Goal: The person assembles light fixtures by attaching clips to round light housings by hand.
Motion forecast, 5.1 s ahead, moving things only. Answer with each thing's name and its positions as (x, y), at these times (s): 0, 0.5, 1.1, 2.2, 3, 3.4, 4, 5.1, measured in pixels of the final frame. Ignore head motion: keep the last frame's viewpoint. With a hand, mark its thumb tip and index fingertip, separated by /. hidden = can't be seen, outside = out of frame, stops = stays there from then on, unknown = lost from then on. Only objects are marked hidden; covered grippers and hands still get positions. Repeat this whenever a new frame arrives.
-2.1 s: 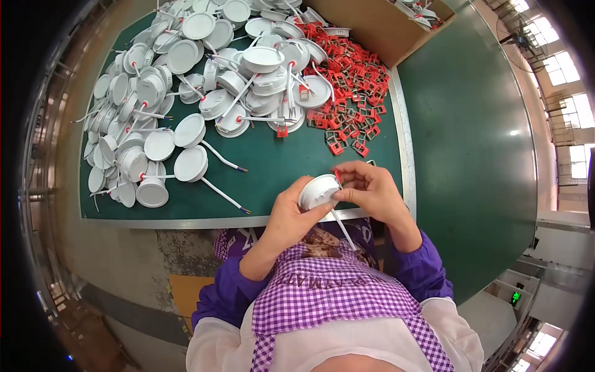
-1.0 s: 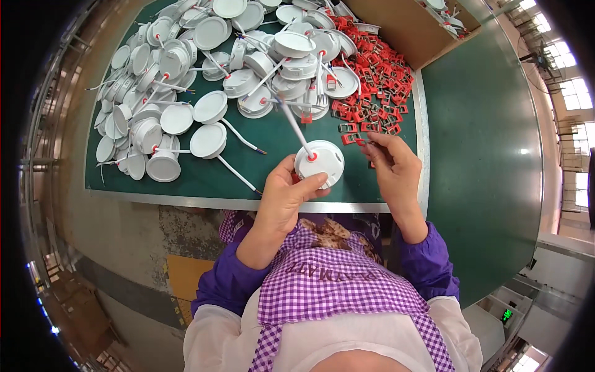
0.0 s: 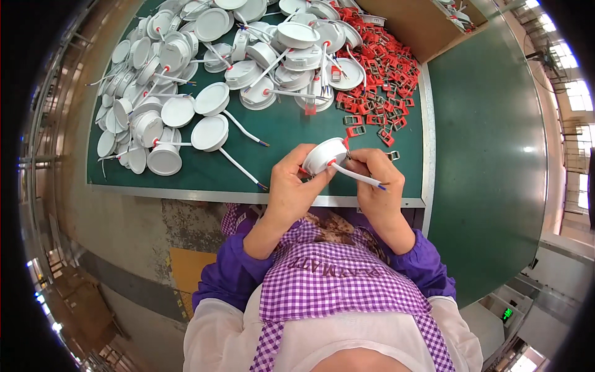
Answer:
white round light housing with cable: (324, 156) (341, 178) hidden hidden hidden hidden hidden hidden
white round light housing with cable: (210, 133) (210, 133) (210, 133) (316, 156) (327, 163) (324, 187) (300, 172) (335, 167)
red spring clip: (303, 171) (315, 186) hidden hidden hidden hidden hidden hidden
red spring clip: (347, 145) (366, 169) hidden hidden hidden hidden hidden hidden
red spring clip: hidden hidden hidden (336, 142) (345, 147) (344, 171) hidden hidden
red spring clip: hidden hidden hidden hidden hidden (385, 158) (383, 158) (355, 156)
left hand: (334, 168)/(327, 154) (345, 194)/(345, 169) (269, 151)/(265, 117) (318, 161)/(317, 148) (329, 177)/(326, 159) (332, 196)/(329, 175) (293, 167)/(296, 151) (344, 176)/(336, 155)
right hand: (354, 161)/(355, 153) (357, 189)/(360, 159) (428, 73)/(426, 64) (343, 153)/(344, 143) (350, 162)/(357, 140) (343, 191)/(346, 164) (392, 167)/(393, 158) (358, 173)/(361, 164)

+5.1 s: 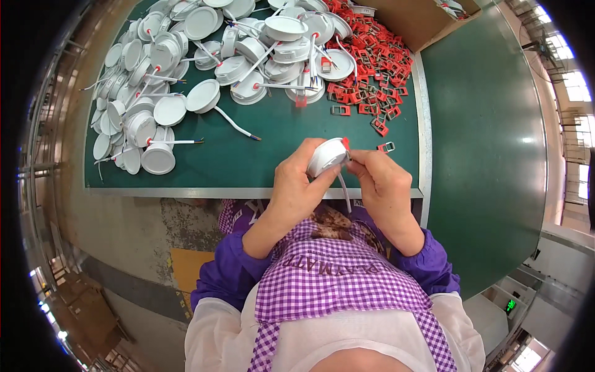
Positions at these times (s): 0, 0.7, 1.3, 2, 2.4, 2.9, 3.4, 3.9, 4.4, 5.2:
white round light housing with cable: (327, 158) (328, 169) (332, 139) hidden hidden hidden hidden hidden hidden hidden
white round light housing with cable: (305, 89) (305, 89) (305, 89) (304, 90) (302, 126) (302, 128) (303, 127) (333, 152) (328, 150) (325, 166)
red spring clip: (346, 146) (349, 149) (311, 123) hidden hidden hidden hidden hidden hidden hidden
red spring clip: (385, 147) (385, 147) (385, 147) (385, 147) (386, 148) (381, 141) (337, 143) (358, 136) (351, 141) (350, 152)
red spring clip: (301, 100) (301, 100) (301, 100) (298, 121) (297, 133) (286, 138) hidden hidden hidden hidden
left hand: (337, 167)/(328, 146) (341, 181)/(337, 157) (326, 161)/(322, 140) (303, 113)/(304, 94) (294, 145)/(295, 137) (292, 143)/(287, 130) (313, 141)/(303, 120) (326, 135)/(327, 124) (338, 150)/(322, 133) (334, 175)/(329, 151)
right hand: (351, 164)/(353, 155) (351, 164)/(350, 143) (369, 160)/(369, 145) (429, 54)/(420, 47) (396, 153)/(394, 142) (390, 148)/(389, 136) (347, 154)/(345, 141) (362, 143)/(362, 140) (357, 157)/(360, 147) (350, 173)/(355, 146)

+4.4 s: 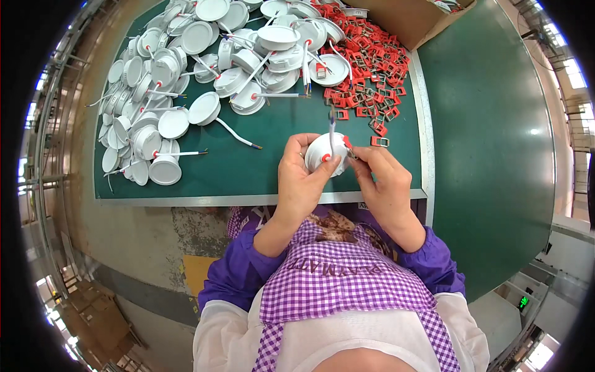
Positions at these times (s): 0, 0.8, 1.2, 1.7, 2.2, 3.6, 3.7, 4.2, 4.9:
white round light housing with cable: (327, 155) (324, 171) (325, 172) (307, 164) (327, 163) (338, 163) (337, 163) hidden hidden
white round light housing with cable: (205, 108) (205, 108) (205, 108) (205, 108) (205, 108) (205, 108) (205, 108) (206, 108) (301, 160)
red spring clip: (349, 145) (348, 156) (351, 165) hidden hidden hidden hidden hidden hidden
red spring clip: (379, 141) (379, 141) (379, 141) (384, 144) (354, 149) (358, 145) (355, 144) hidden hidden
red spring clip: (378, 127) (378, 127) (378, 127) (378, 127) (378, 127) (378, 127) (378, 127) (378, 127) (360, 126)
left hand: (337, 155)/(321, 138) (334, 179)/(328, 156) (335, 189)/(329, 163) (307, 177)/(298, 146) (333, 167)/(325, 149) (348, 172)/(344, 158) (347, 174)/(343, 156) (200, 123)/(203, 96) (291, 162)/(296, 148)
right hand: (356, 161)/(358, 151) (350, 177)/(354, 150) (347, 181)/(348, 162) (395, 152)/(392, 146) (366, 154)/(368, 149) (361, 164)/(360, 141) (360, 162)/(358, 141) (408, 82)/(406, 74) (373, 132)/(372, 121)

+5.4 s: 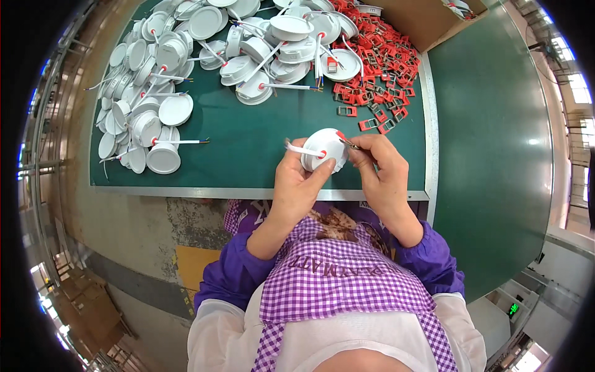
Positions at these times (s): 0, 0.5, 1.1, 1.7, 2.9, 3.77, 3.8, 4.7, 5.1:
white round light housing with cable: (324, 152) (327, 152) (341, 185) (310, 153) (301, 149) (319, 153) (319, 154) (327, 155) (326, 165)
red spring clip: (344, 139) (345, 137) (363, 171) hidden (313, 174) hidden hidden hidden hidden
red spring clip: hidden hidden hidden hidden (355, 127) (338, 140) (338, 141) (345, 141) (346, 146)
left hand: (333, 159)/(324, 142) (333, 161)/(326, 143) (347, 198)/(343, 178) (307, 165)/(301, 144) (305, 153)/(299, 130) (333, 162)/(325, 140) (333, 162)/(325, 141) (335, 165)/(333, 144) (335, 177)/(331, 155)
right hand: (354, 151)/(354, 142) (354, 156)/(353, 146) (365, 187)/(365, 162) (382, 136)/(380, 125) (364, 132)/(365, 130) (350, 159)/(348, 148) (351, 160)/(348, 149) (353, 158)/(354, 148) (350, 165)/(348, 137)

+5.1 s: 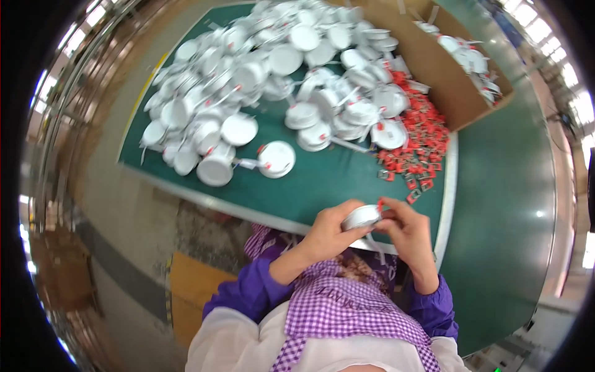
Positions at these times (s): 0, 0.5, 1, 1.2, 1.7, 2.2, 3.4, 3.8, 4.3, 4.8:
white round light housing with cable: (362, 218) (435, 126) (431, 127) (431, 126) (471, 50) hidden hidden hidden hidden hidden
white round light housing with cable: (276, 159) (276, 159) (276, 159) (276, 159) (278, 162) (302, 195) (360, 226) (359, 228) (364, 209) (369, 210)
red spring clip: (380, 206) (453, 122) (460, 82) (462, 68) (463, 35) hidden hidden hidden hidden hidden
red spring clip: hidden hidden hidden hidden hidden (427, 180) (421, 189) (412, 193) (424, 187) (425, 196)
left hand: (367, 229)/(367, 211) (285, 197)/(282, 186) (249, 176)/(232, 162) (256, 167)/(249, 155) (266, 165)/(266, 161) (278, 184)/(291, 177) (353, 221)/(358, 203) (354, 218)/(356, 199) (349, 203)/(356, 196) (362, 210)/(363, 196)
right hand: (380, 222)/(383, 198) (467, 122)/(462, 125) (434, 158)/(441, 159) (435, 158)/(440, 159) (492, 93)/(488, 94) (431, 178)/(431, 178) (414, 200)/(420, 194) (415, 199)/(420, 191) (422, 193)/(421, 189) (424, 201)/(424, 201)

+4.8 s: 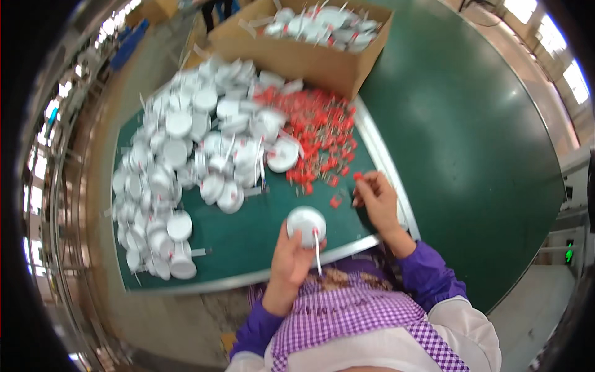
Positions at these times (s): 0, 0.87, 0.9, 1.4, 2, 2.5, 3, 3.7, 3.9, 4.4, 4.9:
white round light housing with cable: (306, 226) (286, 226) (286, 227) (289, 227) (291, 232) (296, 223) (296, 215) (443, 92) (454, 88) stops
red spring clip: (358, 177) (311, 207) (311, 206) (318, 204) (325, 207) (318, 196) hidden hidden hidden hidden hidden
left hand: (299, 231)/(299, 215) (312, 224)/(302, 209) (313, 224)/(303, 209) (314, 225)/(304, 209) (320, 234)/(314, 219) (314, 215)/(314, 205) (313, 204)/(317, 196) (272, 228)/(273, 221) (247, 230)/(248, 223) (226, 196)/(198, 189) (220, 178)/(202, 179)
right hand: (360, 183)/(361, 182) (323, 217)/(322, 209) (324, 217)/(322, 210) (331, 218)/(323, 211) (334, 222)/(328, 201) (345, 208)/(340, 189) (334, 183)/(332, 183) (456, 82)/(455, 81) (465, 81)/(467, 79) (344, 200)/(339, 190) (337, 209)/(335, 197)

